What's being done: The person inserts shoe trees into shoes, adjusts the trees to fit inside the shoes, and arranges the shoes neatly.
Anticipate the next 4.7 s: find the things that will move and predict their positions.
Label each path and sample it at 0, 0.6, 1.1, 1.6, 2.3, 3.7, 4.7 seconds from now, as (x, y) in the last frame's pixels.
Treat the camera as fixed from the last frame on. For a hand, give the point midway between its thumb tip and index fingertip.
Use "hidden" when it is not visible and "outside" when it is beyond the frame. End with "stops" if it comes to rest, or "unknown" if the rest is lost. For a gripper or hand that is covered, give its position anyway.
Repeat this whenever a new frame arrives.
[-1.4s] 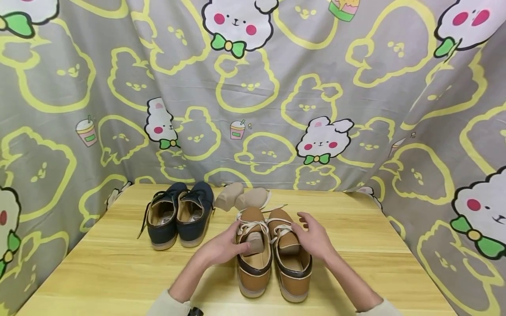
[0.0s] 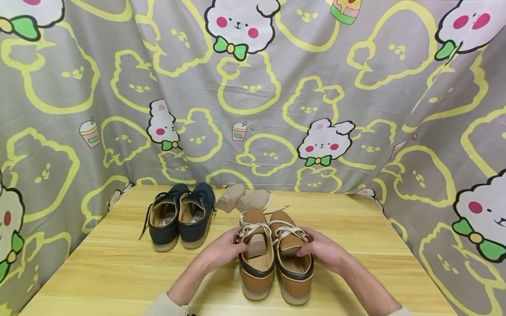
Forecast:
brown leather shoe: (256, 255) (259, 256) (258, 256) (259, 257) (259, 258) (308, 215) (317, 220)
brown leather shoe: (292, 259) (293, 259) (292, 260) (293, 260) (293, 261) hidden (346, 223)
left hand: (248, 238) (248, 241) (247, 241) (247, 242) (246, 243) (291, 202) (305, 205)
right hand: (295, 243) (300, 243) (299, 244) (300, 246) (303, 249) unknown

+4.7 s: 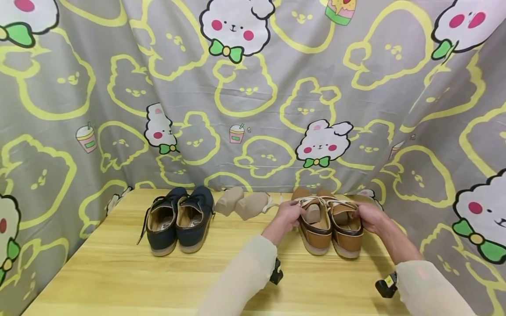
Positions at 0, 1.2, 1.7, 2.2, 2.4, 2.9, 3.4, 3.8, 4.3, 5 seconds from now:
left hand: (304, 207) (310, 202) (309, 204) (307, 203) (306, 204) (295, 214) (265, 216) (249, 217) (215, 203) (163, 191)

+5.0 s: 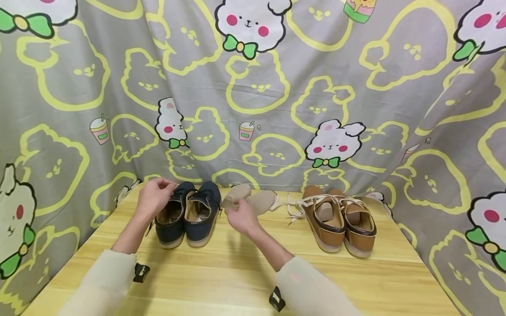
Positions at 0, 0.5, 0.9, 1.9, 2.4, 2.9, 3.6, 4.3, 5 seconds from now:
navy blue shoe: (172, 218) (172, 218) (172, 218) (173, 218) (174, 219) (176, 220) (181, 209) (217, 217) (249, 241)
navy blue shoe: (202, 215) (202, 215) (202, 215) (201, 216) (202, 216) (205, 218) (214, 207) (251, 216) (284, 242)
left hand: (173, 186) (160, 190) (162, 195) (161, 207) (164, 218) (163, 221) (168, 210) (206, 216) (237, 239)
right hand: (230, 206) (217, 206) (213, 209) (211, 214) (211, 215) (212, 217) (220, 208) (260, 216) (296, 246)

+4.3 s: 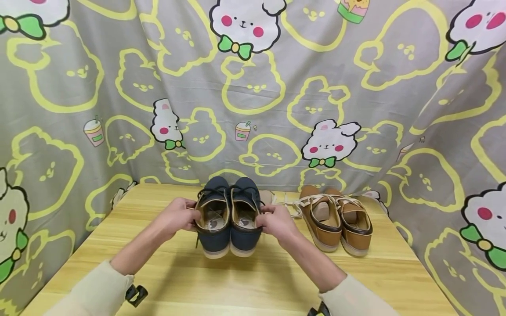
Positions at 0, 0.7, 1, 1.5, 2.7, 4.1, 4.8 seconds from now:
navy blue shoe: (213, 219) (245, 242) (251, 249) (252, 257) stops
navy blue shoe: (245, 218) (278, 243) (283, 251) (284, 259) stops
left hand: (202, 217) (234, 240) (240, 248) (241, 254) (241, 258) (239, 257) (237, 254)
right hand: (257, 216) (293, 246) (298, 255) (299, 263) (298, 261) (301, 258) (300, 255)

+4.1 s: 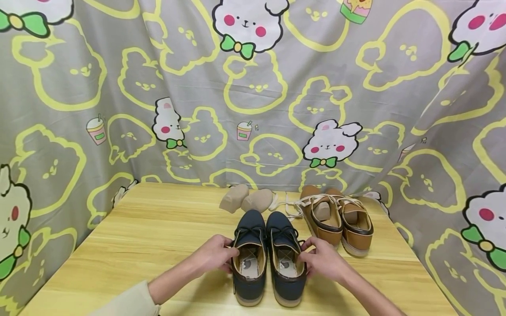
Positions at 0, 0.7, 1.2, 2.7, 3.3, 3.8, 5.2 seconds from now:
left hand: (240, 256) (238, 253) (232, 232) (231, 197) (230, 201) (227, 199) (222, 198)
right hand: (302, 257) (301, 255) (305, 243) (305, 230) (305, 229) (304, 228) (283, 218)

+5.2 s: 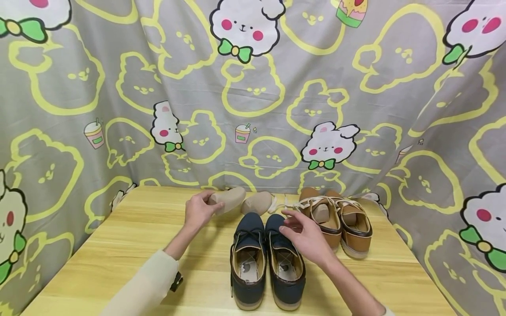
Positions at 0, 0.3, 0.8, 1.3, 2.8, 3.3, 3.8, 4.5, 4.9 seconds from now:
beige shoe tree: (228, 201) (228, 202) (228, 201) (228, 201) (227, 203) (227, 203) (231, 203) (233, 205) (235, 214)
left hand: (220, 201) (220, 201) (219, 200) (218, 199) (218, 202) (217, 202) (219, 201) (219, 204) (219, 212)
right hand: (281, 220) (276, 223) (257, 231) (246, 243) (251, 257) unknown

